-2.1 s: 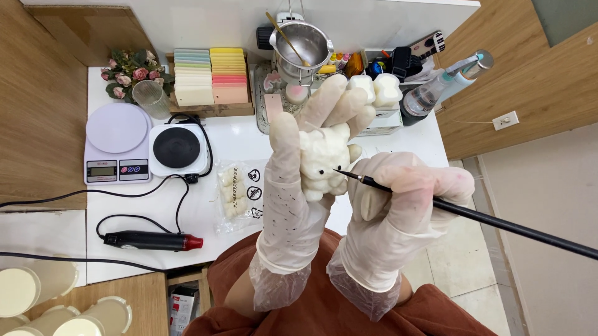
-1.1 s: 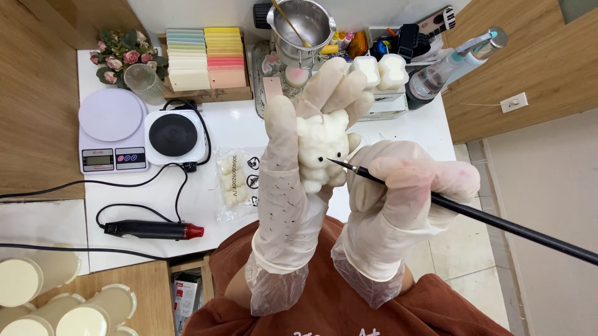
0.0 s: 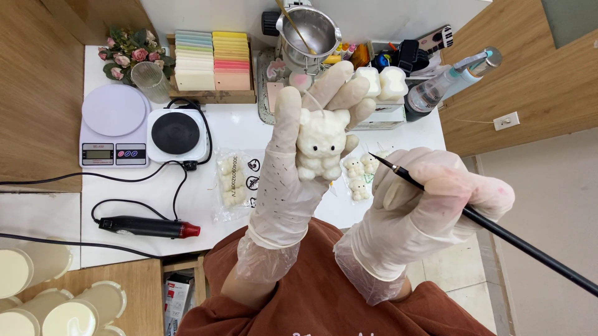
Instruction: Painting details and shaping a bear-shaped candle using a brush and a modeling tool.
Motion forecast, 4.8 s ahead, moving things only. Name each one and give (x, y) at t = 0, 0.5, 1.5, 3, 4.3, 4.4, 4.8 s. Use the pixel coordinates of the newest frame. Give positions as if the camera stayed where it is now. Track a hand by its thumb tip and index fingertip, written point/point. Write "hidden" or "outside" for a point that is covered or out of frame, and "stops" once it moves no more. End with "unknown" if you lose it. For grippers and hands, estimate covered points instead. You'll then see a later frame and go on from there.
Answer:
large white bear candle: (321, 145) (317, 139) (271, 199) (273, 252) (423, 140) (448, 133) (537, 115)
thin black paintbrush: (472, 214) (492, 230) (399, 181) (306, 210) (508, 209) (508, 209) hidden
yellow modeling tool with white tips: hidden (333, 171) (333, 171) (333, 171) outside outside outside
left hand: (274, 95)/(340, 77) (269, 96)/(328, 71) (251, 168)/(282, 163) (239, 242)/(264, 211) (400, 109)/(403, 68) (429, 105)/(422, 57) (567, 83)/(494, 34)
right hand: (451, 170)/(443, 182) (465, 178)/(451, 190) (384, 160)/(392, 148) (298, 217)/(292, 214) (589, 134)/(556, 134) outside/(590, 156) outside/(572, 147)

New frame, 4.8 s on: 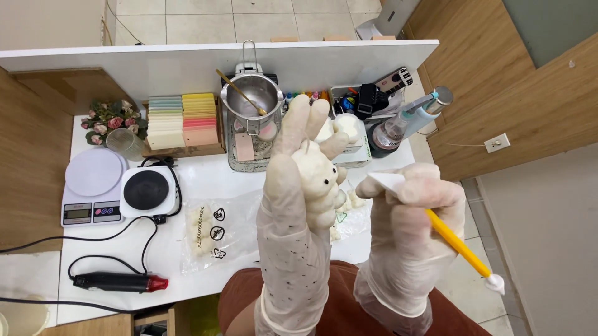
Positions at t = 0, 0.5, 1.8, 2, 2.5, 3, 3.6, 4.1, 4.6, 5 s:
large white bear candle: (318, 185) (323, 172) (336, 177) (335, 179) (335, 176) (337, 169) (300, 146) (297, 143) (283, 148) (308, 171)
yellow modeling tool with white tips: (435, 222) (413, 203) (413, 197) (413, 200) (413, 193) (416, 196) (386, 216) (382, 219) (443, 166) (376, 96)
left hand: (272, 171)/(298, 107) (275, 131)/(309, 102) (302, 150)/(347, 134) (301, 153)/(339, 139) (301, 143)/(334, 125) (295, 132)/(335, 102) (282, 87)/(318, 93) (272, 79)/(306, 84) (224, 88)/(294, 70) (264, 87)/(327, 112)
right hand: (421, 216)/(411, 200) (376, 207)/(381, 201) (375, 205)/(379, 202) (374, 201)/(382, 202) (375, 201)/(376, 200) (374, 198)/(373, 198) (350, 223)/(346, 223) (328, 205)/(339, 214) (465, 168)/(447, 187) (398, 131)/(387, 165)

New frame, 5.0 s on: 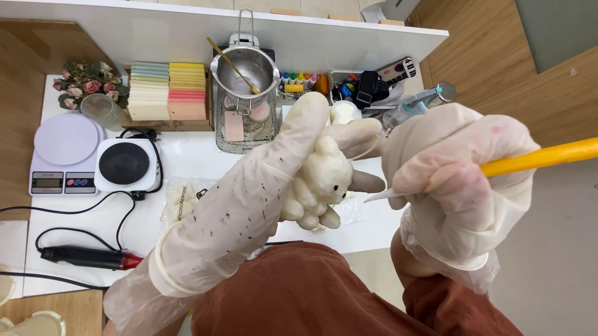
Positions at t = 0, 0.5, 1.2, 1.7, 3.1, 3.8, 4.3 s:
large white bear candle: (320, 183) (327, 221) (324, 233) (323, 233) (301, 119) (306, 185) (316, 209)
yellow modeling tool with white tips: (505, 166) (465, 129) (454, 159) (455, 152) (381, 270) (488, 232) (456, 196)
left hand: (279, 82)/(346, 115) (329, 131)/(358, 203) (320, 186)/(357, 167) (314, 194)/(345, 171) (254, 74)/(296, 66) (250, 121)/(332, 98) (300, 145)/(340, 181)
right hand: (440, 156)/(416, 190) (404, 163)/(394, 173) (382, 202)/(378, 203) (379, 200)/(380, 202) (327, 241)/(333, 224) (477, 223)/(419, 199) (423, 212)/(376, 212)

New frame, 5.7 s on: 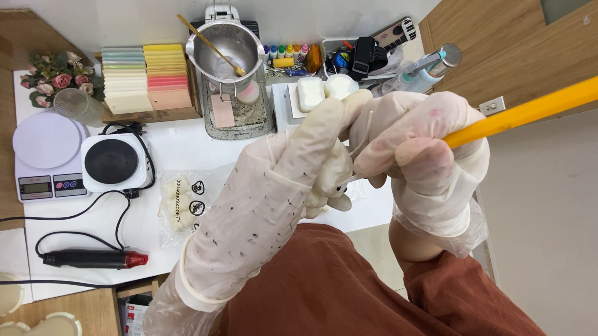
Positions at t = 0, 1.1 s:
large white bear candle: (329, 179) (282, 108)
yellow modeling tool with white tips: (472, 133) (343, 244)
left hand: (322, 112)/(331, 181) (208, 57)/(275, 20)
right hand: (442, 162)/(384, 163) (287, 215)/(287, 203)

